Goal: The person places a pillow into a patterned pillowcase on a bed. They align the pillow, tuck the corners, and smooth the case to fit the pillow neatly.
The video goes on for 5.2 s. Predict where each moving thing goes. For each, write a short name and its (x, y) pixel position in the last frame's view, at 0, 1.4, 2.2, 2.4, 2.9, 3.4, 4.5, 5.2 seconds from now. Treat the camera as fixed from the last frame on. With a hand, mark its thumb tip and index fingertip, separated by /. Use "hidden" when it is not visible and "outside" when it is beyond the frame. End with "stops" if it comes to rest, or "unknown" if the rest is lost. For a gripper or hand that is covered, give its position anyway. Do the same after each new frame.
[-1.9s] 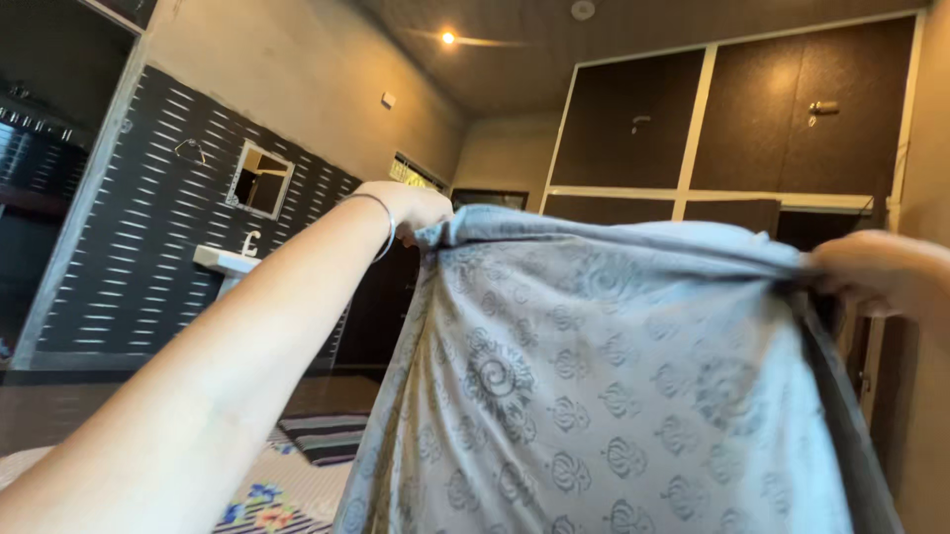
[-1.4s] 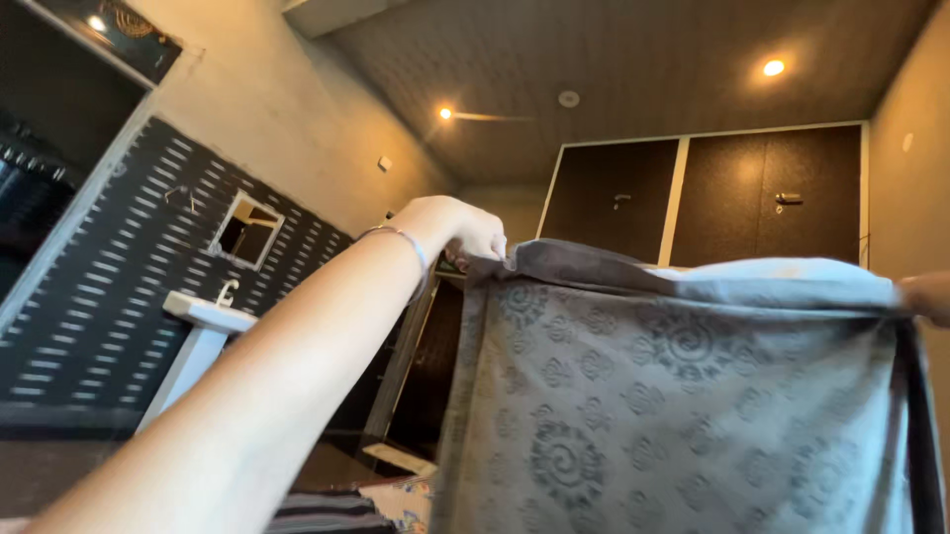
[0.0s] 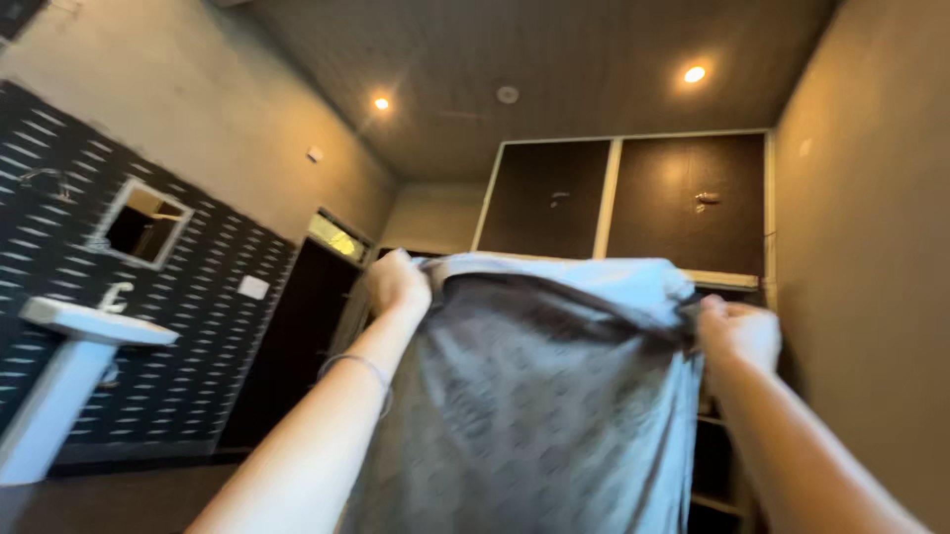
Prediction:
grey patterned pillowcase: (534, 415) outside outside outside outside outside outside outside
white pillow: (594, 277) hidden outside outside outside outside outside outside
left hand: (398, 253)/(396, 266) outside outside outside outside outside outside outside
right hand: (701, 302)/(702, 320) outside outside outside outside outside outside outside

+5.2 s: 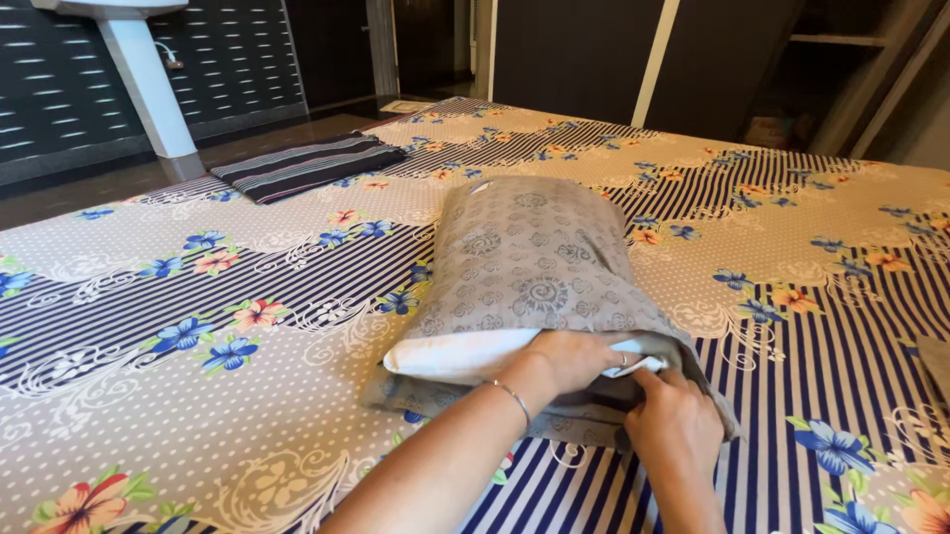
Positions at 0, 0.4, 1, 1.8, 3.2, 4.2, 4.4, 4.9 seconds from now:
grey patterned pillowcase: (534, 274) (540, 275) (543, 270) (543, 280) (519, 286) (490, 289) (504, 297) (501, 298)
white pillow: (497, 352) (497, 345) (502, 331) (514, 368) (458, 362) (426, 356) (429, 353) (544, 407)
left hand: (606, 363)/(640, 367) (625, 364)/(649, 356) (647, 383)/(675, 355) (631, 428)/(634, 392) (492, 434)/(479, 410) (435, 413)/(435, 372) (435, 413)/(427, 388) (409, 398)/(410, 390)
right hand: (646, 404)/(639, 378) (658, 381)/(649, 368) (673, 382)/(665, 372) (670, 387)/(663, 387) (550, 384)/(552, 391) (463, 391)/(451, 354) (454, 387)/(428, 359) (450, 403)/(445, 396)

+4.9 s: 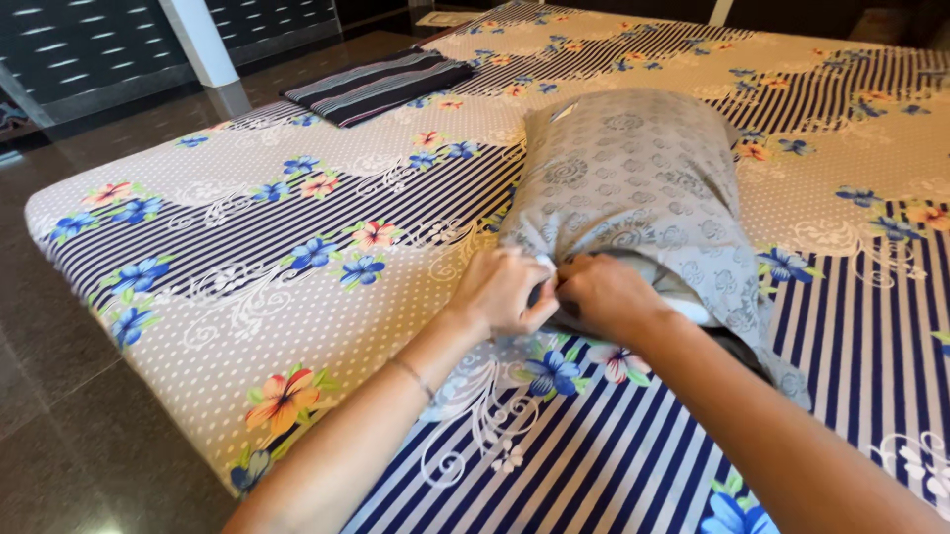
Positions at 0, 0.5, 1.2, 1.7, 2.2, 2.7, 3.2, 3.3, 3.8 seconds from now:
grey patterned pillowcase: (635, 205) (631, 204) (622, 196) (615, 194) (626, 220) (629, 223) (637, 226) (633, 230) (639, 223)
white pillow: (675, 306) (529, 273) (639, 298) (555, 267) (563, 293) hidden hidden hidden hidden
left hand: (548, 295)/(543, 289) (514, 281)/(513, 277) (506, 261)/(497, 263) (516, 264)/(500, 260) (556, 315)/(515, 300) (660, 351)/(642, 339) (622, 301)/(596, 302) (594, 288)/(566, 279) (554, 278)/(564, 227)
right hand: (573, 304)/(566, 298) (537, 286)/(522, 270) (503, 266)/(496, 258) (623, 322)/(620, 296) (598, 343)/(622, 329) (698, 337)/(688, 314) (686, 320)/(685, 320) (696, 332)/(696, 323) (738, 263)/(761, 248)

